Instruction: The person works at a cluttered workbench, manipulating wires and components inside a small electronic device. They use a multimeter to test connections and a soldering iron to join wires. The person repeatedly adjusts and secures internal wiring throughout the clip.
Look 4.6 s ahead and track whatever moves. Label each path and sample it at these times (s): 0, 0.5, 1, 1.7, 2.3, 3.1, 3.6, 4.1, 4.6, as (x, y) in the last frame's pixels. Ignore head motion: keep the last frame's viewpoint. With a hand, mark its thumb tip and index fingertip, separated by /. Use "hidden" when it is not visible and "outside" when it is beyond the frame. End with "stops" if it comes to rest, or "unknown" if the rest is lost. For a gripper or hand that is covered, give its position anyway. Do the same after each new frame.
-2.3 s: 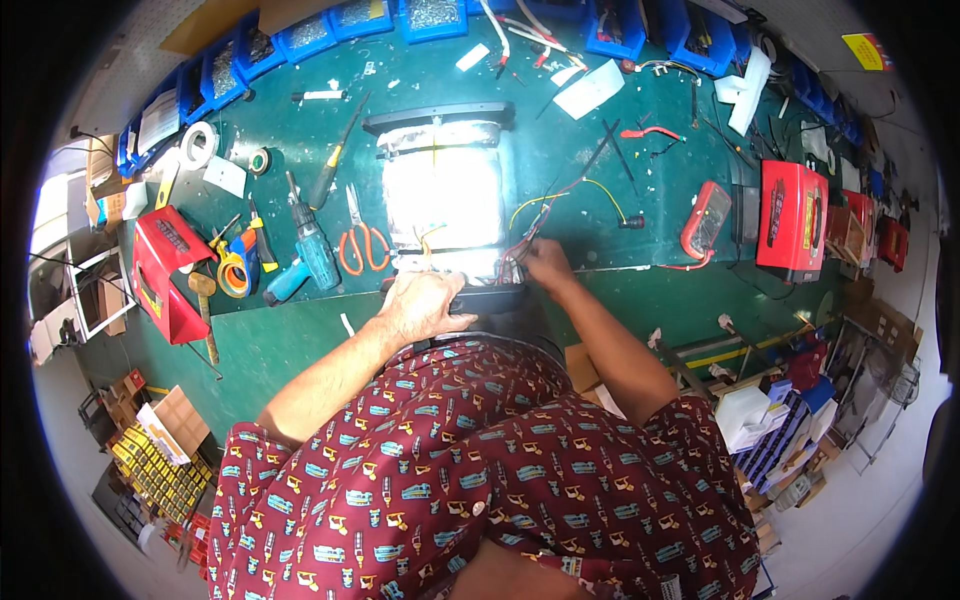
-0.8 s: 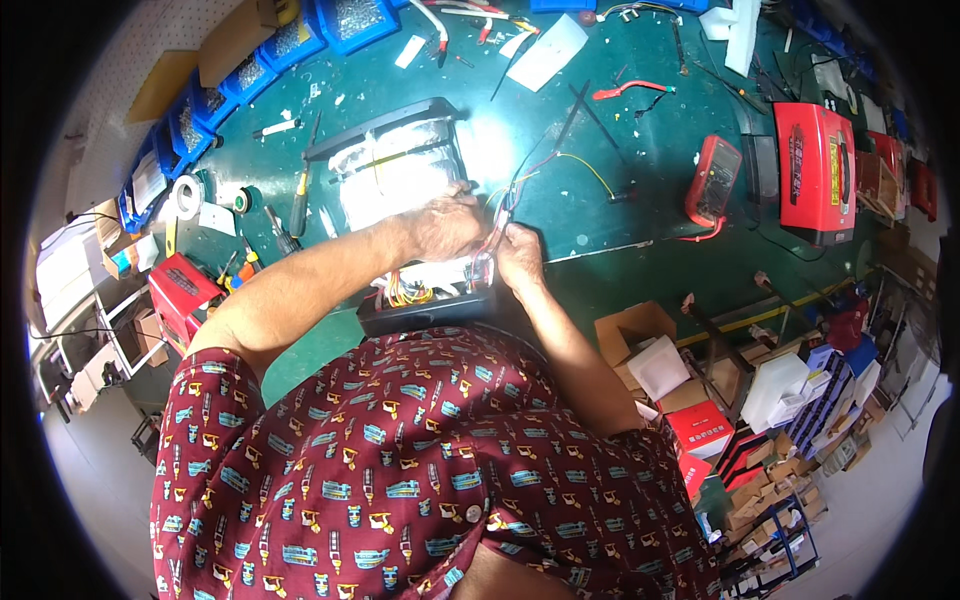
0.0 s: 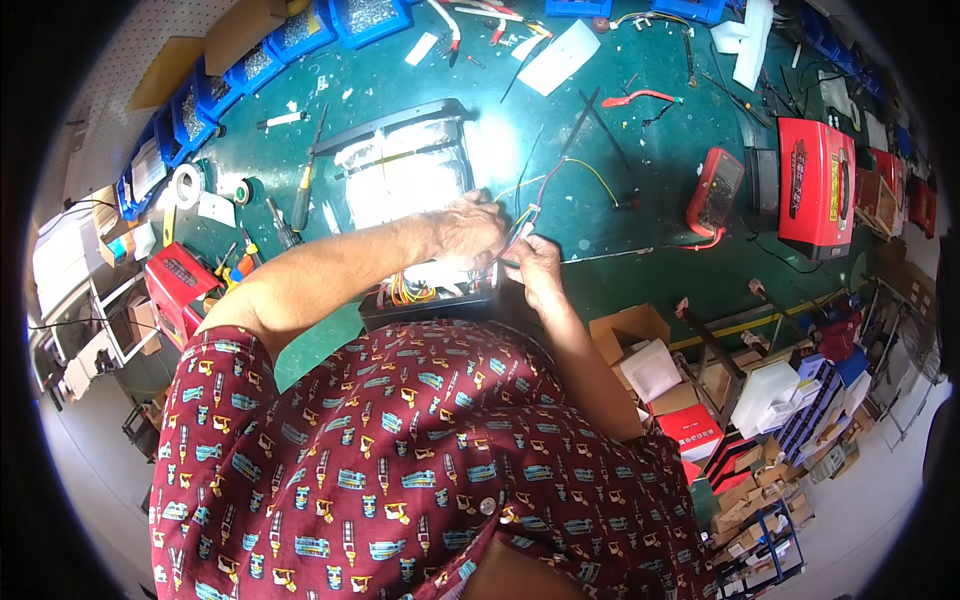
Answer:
red and yellow wire harness with white connectors and black socket: (531, 213) (529, 224) (534, 226) (536, 228) (552, 237) (549, 242) (516, 229) (499, 199) (508, 194)
left hand: (478, 259)/(480, 256) (478, 259)/(479, 255) (473, 267)/(476, 263) (445, 287)/(479, 261) (445, 282)/(475, 264) (549, 248)/(544, 246) (486, 233)/(494, 216) (457, 214)/(459, 198) (481, 248)/(484, 225)
right hand: (513, 239)/(505, 242) (514, 240)/(507, 245) (515, 245)/(506, 249) (516, 250)/(508, 253) (524, 258)/(516, 262) (501, 259)/(505, 257) (569, 198)/(561, 176) (524, 196)/(500, 187) (530, 198)/(511, 184)

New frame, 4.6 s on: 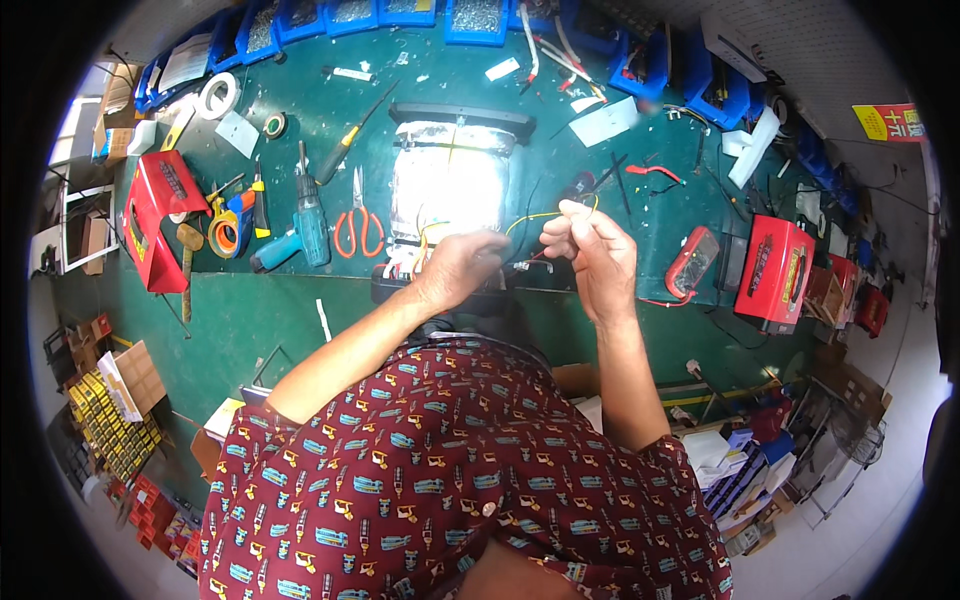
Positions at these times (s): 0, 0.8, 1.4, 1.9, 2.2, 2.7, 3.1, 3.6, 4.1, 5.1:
red and yellow wire harness with white connectors and black socket: (547, 217) (554, 248) (547, 256) (533, 259) (540, 258) (540, 265) (530, 255) (512, 247) (505, 249) (503, 245)
left hand: (496, 262)/(505, 242) (527, 267)/(526, 259) (486, 268)/(503, 244) (463, 285)/(476, 267) (461, 285)/(467, 272) (459, 287)/(467, 273) (486, 302)/(491, 293) (475, 304)/(468, 309) (460, 311)/(452, 316) (463, 306)/(467, 307)
right hand: (582, 222)/(563, 207) (573, 230)/(577, 220) (532, 272)/(534, 269) (523, 270)/(528, 263) (556, 241)/(560, 238) (535, 276)/(530, 280) (521, 266)/(512, 267) (497, 269)/(493, 275) (494, 271)/(497, 282) (492, 272)/(487, 277)

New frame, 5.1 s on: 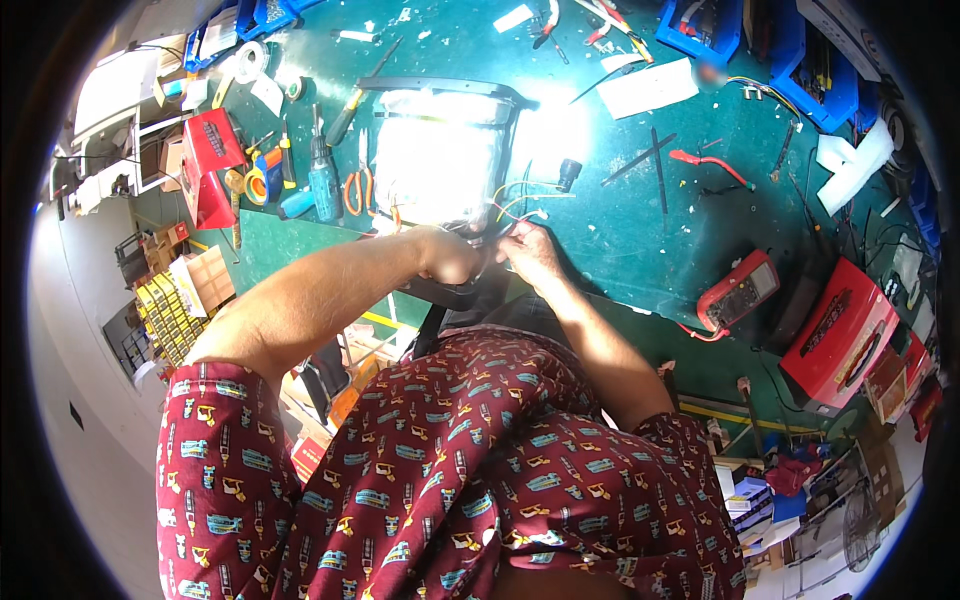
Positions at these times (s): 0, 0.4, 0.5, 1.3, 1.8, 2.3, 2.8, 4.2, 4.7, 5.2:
red and yellow wire harness with white connectors and black socket: (519, 214) (520, 218) (520, 217) (523, 217) (518, 222) (512, 218) (509, 210) (518, 208) (512, 191) (507, 193)
left hand: (455, 275)/(468, 274) (464, 280)/(465, 277) (463, 280)/(464, 277) (463, 278)/(464, 271) (470, 251)/(470, 249) (486, 243)/(489, 241) (487, 239)/(496, 233) (494, 239)/(483, 241) (491, 234)/(483, 231) (491, 232)/(482, 229)
right hand: (502, 241)/(497, 245) (501, 248)/(499, 257) (501, 246)/(499, 255) (502, 247)/(497, 250) (506, 245)/(501, 250) (528, 228)/(518, 221) (498, 243)/(499, 218) (511, 226)/(520, 236) (533, 200)/(526, 193) (507, 207)/(501, 200)

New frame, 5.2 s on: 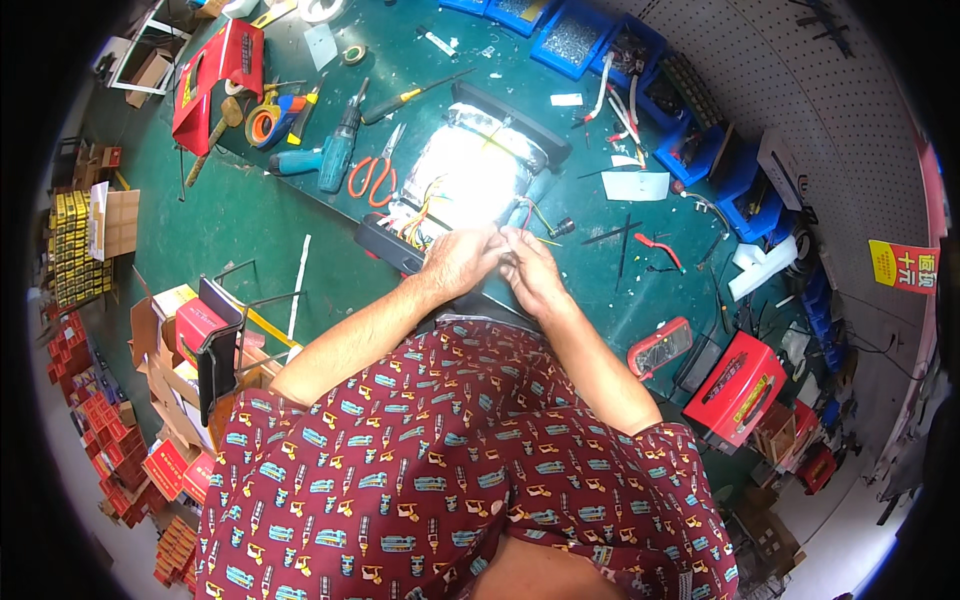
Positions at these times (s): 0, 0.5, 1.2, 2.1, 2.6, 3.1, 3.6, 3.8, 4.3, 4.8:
red and yellow wire harness with white connectors and black socket: (519, 225) (520, 232) (521, 233) (523, 233) (522, 233) (525, 239) (522, 238) (525, 241) (518, 251) (523, 243)
left hand: (500, 251)/(490, 247) (500, 250)/(493, 246) (501, 253)/(494, 249) (499, 257)/(491, 254) (495, 255)/(489, 252) (500, 244)/(504, 229) (521, 223)/(523, 215) (531, 231)/(534, 222) (541, 219)/(544, 214) (544, 226)/(543, 221)
right hand: (512, 237)/(505, 231) (525, 246)/(523, 237) (521, 249)/(528, 238) (515, 252)/(518, 241) (508, 256)/(511, 243) (511, 262)/(509, 246) (502, 273)/(497, 256) (503, 278)/(499, 262) (495, 291)/(487, 277) (504, 277)/(499, 261)

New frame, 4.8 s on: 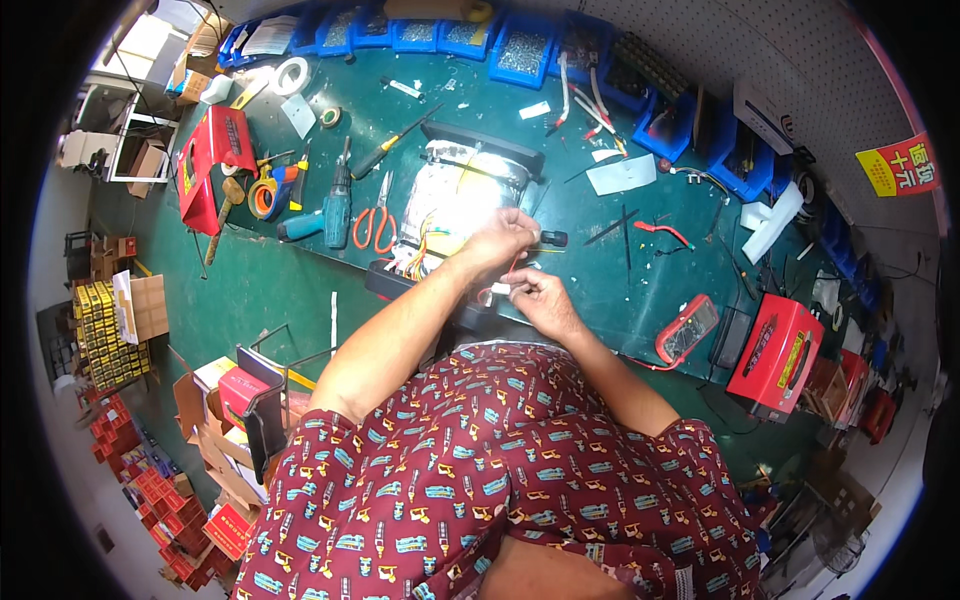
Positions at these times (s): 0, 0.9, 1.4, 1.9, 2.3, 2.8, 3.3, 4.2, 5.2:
red and yellow wire harness with white connectors and black socket: (523, 258) (503, 256) (499, 256) (499, 256) (499, 258) (501, 259) (502, 259) (505, 258) (506, 237)
left hand: (538, 237)/(537, 232) (451, 251)/(456, 245) (446, 247)/(448, 235) (447, 247)/(446, 234) (446, 241)/(447, 229) (450, 240)/(448, 232) (450, 242)/(448, 231) (451, 235)/(449, 230) (452, 234)/(446, 226)
right hand: (513, 294)/(505, 280) (509, 217)/(514, 212) (500, 225)/(509, 219) (501, 226)/(511, 221) (502, 222)/(510, 218) (503, 224)/(514, 220) (506, 223)/(515, 220) (507, 224)/(515, 222) (496, 190)/(502, 180)

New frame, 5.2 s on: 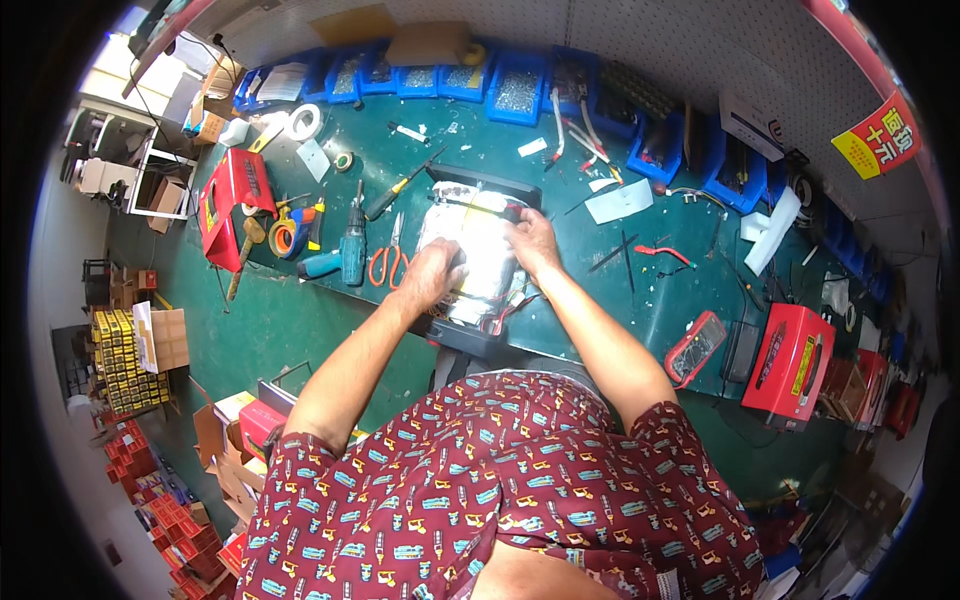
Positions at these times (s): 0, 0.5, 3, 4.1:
red and yellow wire harness with white connectors and black socket: (513, 270) (505, 268) hidden (505, 307)
left hand: (462, 269)/(456, 262) (457, 297)/(453, 291) (441, 236)/(467, 211) (457, 237)/(462, 242)
right hand: (501, 227)/(507, 216) (493, 225)/(511, 217) (437, 80)/(441, 83) (496, 251)/(508, 243)

